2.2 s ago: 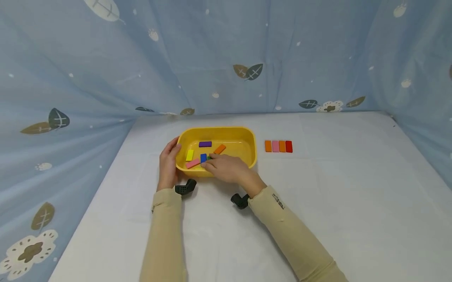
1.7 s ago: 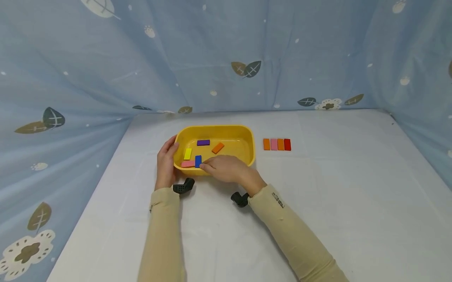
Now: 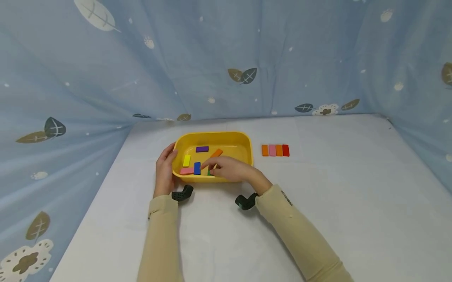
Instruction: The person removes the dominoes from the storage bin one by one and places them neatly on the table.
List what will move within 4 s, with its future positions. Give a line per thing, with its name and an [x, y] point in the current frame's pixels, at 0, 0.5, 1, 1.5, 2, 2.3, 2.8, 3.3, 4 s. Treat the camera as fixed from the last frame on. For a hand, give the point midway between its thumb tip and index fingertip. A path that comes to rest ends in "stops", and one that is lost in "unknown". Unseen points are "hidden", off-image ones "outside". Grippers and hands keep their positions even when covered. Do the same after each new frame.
green domino: [210, 172] [229, 150] [260, 134] [287, 133] [301, 136] [294, 147] [300, 147] [298, 146] [293, 149]
right hand: [203, 171] [214, 149] [252, 133] [282, 129] [297, 133] [295, 141] [298, 144] [297, 146] [293, 147]

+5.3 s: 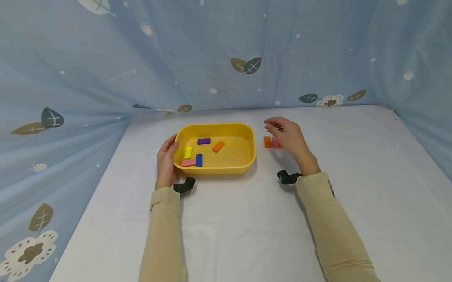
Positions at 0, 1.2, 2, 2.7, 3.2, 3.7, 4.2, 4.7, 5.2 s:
orange domino: [218, 146] [216, 149] [217, 152] [217, 163] [215, 165] [214, 164] [217, 157] [245, 143] [284, 128]
right hand: [265, 124] [210, 152] [212, 158] [212, 164] [214, 168] [210, 166] [212, 157] [241, 139] [282, 123]

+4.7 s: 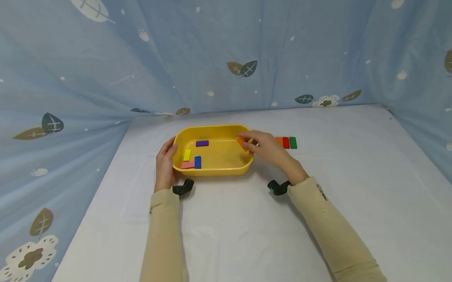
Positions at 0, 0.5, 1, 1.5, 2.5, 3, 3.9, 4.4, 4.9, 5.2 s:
orange domino: [243, 144] [281, 129] [300, 137] [303, 142] stops
right hand: [239, 140] [279, 124] [301, 132] [308, 138] [303, 143] [303, 136] [252, 137] [223, 156] [199, 162] [191, 161]

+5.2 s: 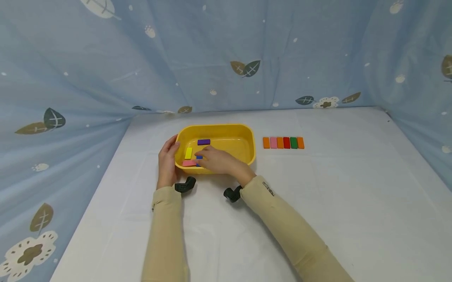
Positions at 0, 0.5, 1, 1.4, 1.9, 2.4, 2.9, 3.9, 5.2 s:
yellow domino: hidden hidden hidden [194, 165] [214, 155] [246, 137] [272, 129] [307, 134] [308, 142]
right hand: [193, 159] [190, 166] [191, 171] [193, 168] [214, 155] [246, 139] [269, 128] [308, 128] [308, 142]

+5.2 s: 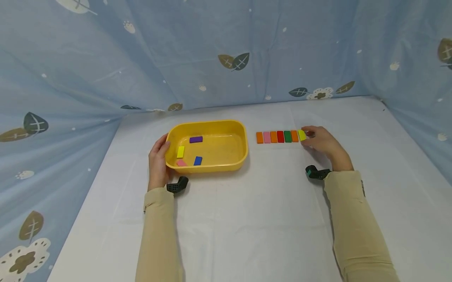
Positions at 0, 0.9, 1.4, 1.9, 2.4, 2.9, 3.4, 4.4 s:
blue domino: [198, 161] [198, 161] [198, 161] [198, 161] [198, 161] [195, 163] [197, 160] [201, 152]
right hand: [302, 135] [297, 121] [260, 125] [225, 140] [198, 157] [189, 163] [194, 165] [197, 151]

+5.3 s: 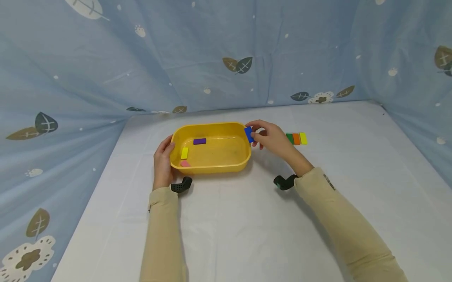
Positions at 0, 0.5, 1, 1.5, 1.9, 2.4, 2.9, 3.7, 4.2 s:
blue domino: [249, 135] [288, 135] [310, 135] stops
right hand: [247, 130] [286, 129] [310, 129] [313, 134] [311, 135] [309, 139] [312, 135] [262, 126] [226, 139]

